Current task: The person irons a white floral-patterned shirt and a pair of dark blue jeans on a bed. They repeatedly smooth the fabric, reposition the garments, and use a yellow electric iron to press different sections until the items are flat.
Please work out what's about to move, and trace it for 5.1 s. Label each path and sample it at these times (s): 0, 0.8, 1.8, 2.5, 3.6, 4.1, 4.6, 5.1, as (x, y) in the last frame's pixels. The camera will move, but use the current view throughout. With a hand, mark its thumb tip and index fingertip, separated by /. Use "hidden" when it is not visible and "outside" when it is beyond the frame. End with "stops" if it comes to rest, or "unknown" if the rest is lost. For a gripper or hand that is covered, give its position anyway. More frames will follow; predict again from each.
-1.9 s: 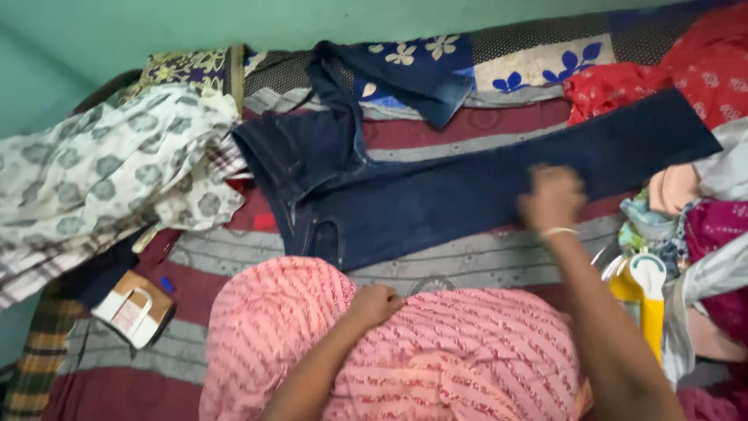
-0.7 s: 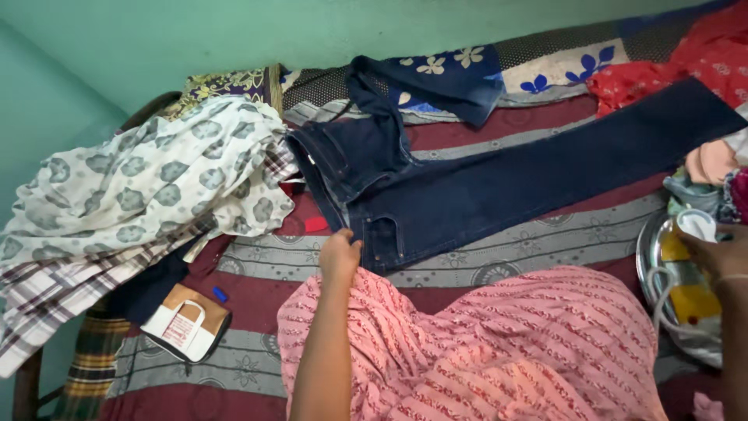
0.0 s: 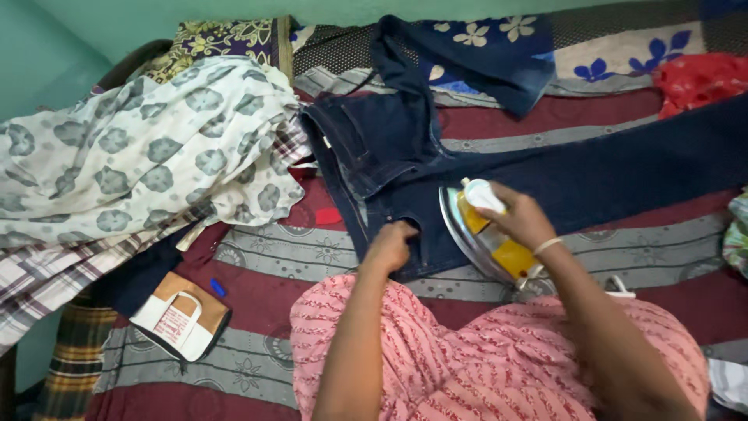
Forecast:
yellow electric iron: (491, 234) (469, 235) (437, 242) (417, 220) (492, 226) (511, 221) (506, 216) (505, 212)
left hand: (402, 244)/(412, 229) (384, 217)/(380, 216) (372, 214)/(375, 208) (360, 205)/(353, 187) (383, 212)/(384, 204) (416, 226)/(405, 193) (409, 186)/(423, 175) (434, 162)/(435, 155)
right hand: (480, 210)/(491, 184) (454, 213)/(455, 195) (419, 226)/(419, 202) (396, 203)/(397, 181) (480, 198)/(487, 181) (509, 198)/(525, 180) (499, 198)/(509, 178) (498, 193)/(504, 173)

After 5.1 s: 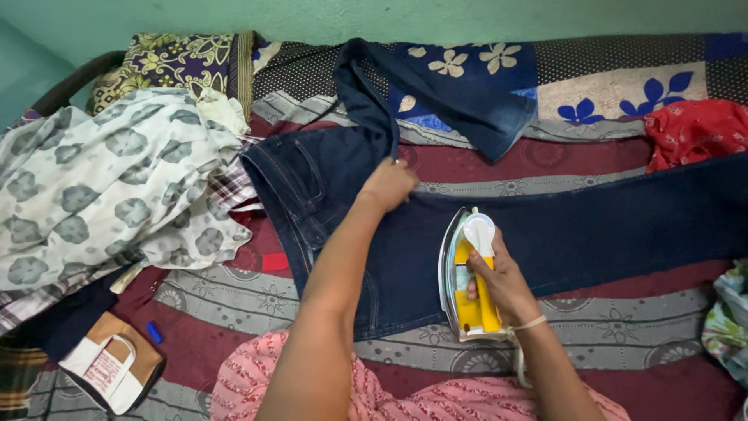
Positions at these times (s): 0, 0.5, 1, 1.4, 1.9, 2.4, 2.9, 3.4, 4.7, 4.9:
dark blue jeans: (411, 220) (402, 217) (393, 217) (391, 212) (396, 192) (419, 210) (415, 213) (429, 227) (304, 289) (303, 310)
yellow electric iron: (473, 277) (473, 248) (438, 272) (417, 251) (401, 232) (499, 229) (534, 246) (614, 307) (706, 376) (706, 376)
left hand: (406, 196)/(407, 188) (376, 213)/(388, 203) (334, 263)/(310, 238) (328, 234)/(311, 225) (326, 239)/(329, 224) (352, 247)/(327, 228) (356, 260)/(325, 224) (394, 320)/(378, 257) (161, 357)/(162, 357) (240, 345)/(242, 340)
right hand: (468, 253)/(477, 226) (480, 220)/(499, 198) (440, 242)/(449, 220) (429, 217)/(441, 208) (419, 204)/(461, 214) (505, 203)/(541, 175) (546, 225)/(572, 193) (634, 293)/(666, 265) (374, 379)/(375, 366) (448, 362)/(441, 311)

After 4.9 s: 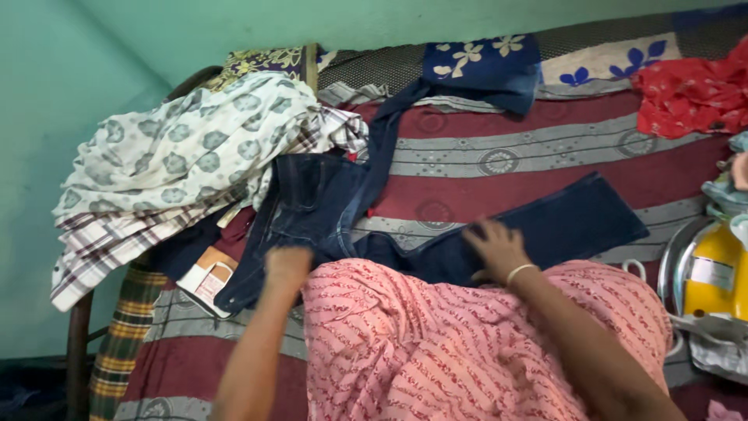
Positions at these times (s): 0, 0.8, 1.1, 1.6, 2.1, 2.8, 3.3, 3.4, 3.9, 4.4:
dark blue jeans: (351, 240) (345, 238) (349, 237) (346, 221) (340, 198) (380, 200) (395, 184) (398, 184) (407, 181) (390, 195)
left hand: (304, 261)/(304, 261) outside/(563, 406) (525, 280)/(540, 234) (396, 196)/(390, 180) (375, 185)/(379, 171) (418, 219)/(417, 218) (434, 204)/(432, 190) (432, 205)/(439, 186) (427, 213)/(451, 195) (429, 211)/(441, 198)
right hand: (472, 280)/(464, 237) (482, 288)/(475, 292) (476, 289)/(474, 289) (505, 166)/(508, 159) (550, 98)/(558, 93) (625, 158)/(647, 146) (583, 110)/(606, 99) (572, 133)/(596, 128) (596, 115)/(617, 102) (598, 161)/(624, 147)

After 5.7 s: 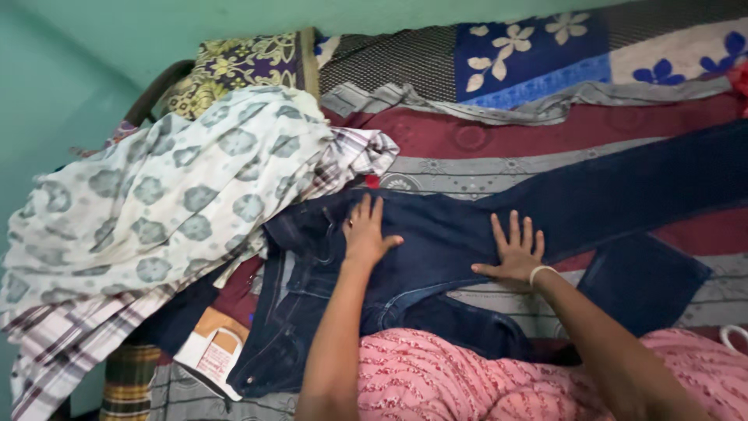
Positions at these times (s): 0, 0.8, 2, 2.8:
left hand: (398, 237)/(380, 196) (355, 218)/(322, 205) (535, 299)/(535, 221) (522, 300)/(522, 223)
right hand: (474, 271)/(494, 216) (476, 228)/(487, 194) outside (740, 153)/(747, 130)

